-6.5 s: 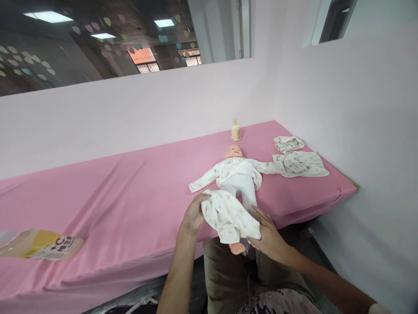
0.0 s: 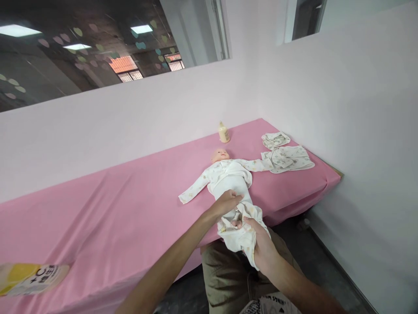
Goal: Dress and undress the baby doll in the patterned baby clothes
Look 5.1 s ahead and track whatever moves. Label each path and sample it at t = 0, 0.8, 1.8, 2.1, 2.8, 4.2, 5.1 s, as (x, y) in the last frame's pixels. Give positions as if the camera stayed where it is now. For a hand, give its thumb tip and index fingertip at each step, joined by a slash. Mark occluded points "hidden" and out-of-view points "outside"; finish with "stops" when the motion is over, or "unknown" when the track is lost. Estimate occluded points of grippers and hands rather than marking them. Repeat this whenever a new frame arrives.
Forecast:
white patterned baby pants: (242, 229) (243, 238) (264, 243) (263, 239) (267, 229) (263, 222) (260, 219)
left hand: (246, 197)/(241, 199) (248, 189)/(241, 194) (260, 206)/(255, 215) unknown
right hand: (243, 218)/(241, 216) (243, 230)/(241, 225) (267, 227)/(263, 218) (265, 226)/(263, 217) (262, 216)/(259, 210) unknown

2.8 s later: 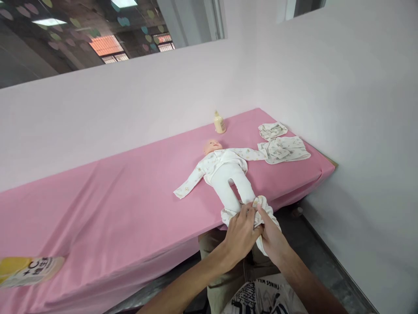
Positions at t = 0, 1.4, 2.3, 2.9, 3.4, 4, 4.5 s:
white patterned baby pants: (261, 218) (258, 212) (254, 209) (254, 206) (251, 212) (248, 217) (246, 212)
left hand: (259, 227)/(260, 207) (252, 214)/(262, 207) (249, 214)/(257, 204) (250, 209)/(253, 199) (242, 219)/(242, 205) (231, 214)/(229, 219) (225, 200)/(223, 205)

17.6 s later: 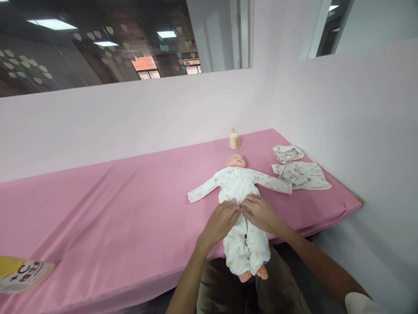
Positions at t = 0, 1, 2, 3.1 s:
left hand: (237, 210)/(240, 215) (236, 180)/(236, 184) (230, 171)/(230, 173) (232, 179)/(235, 179)
right hand: (242, 207)/(243, 212) (239, 169)/(239, 171) (233, 177)/(235, 177) (238, 177)/(237, 182)

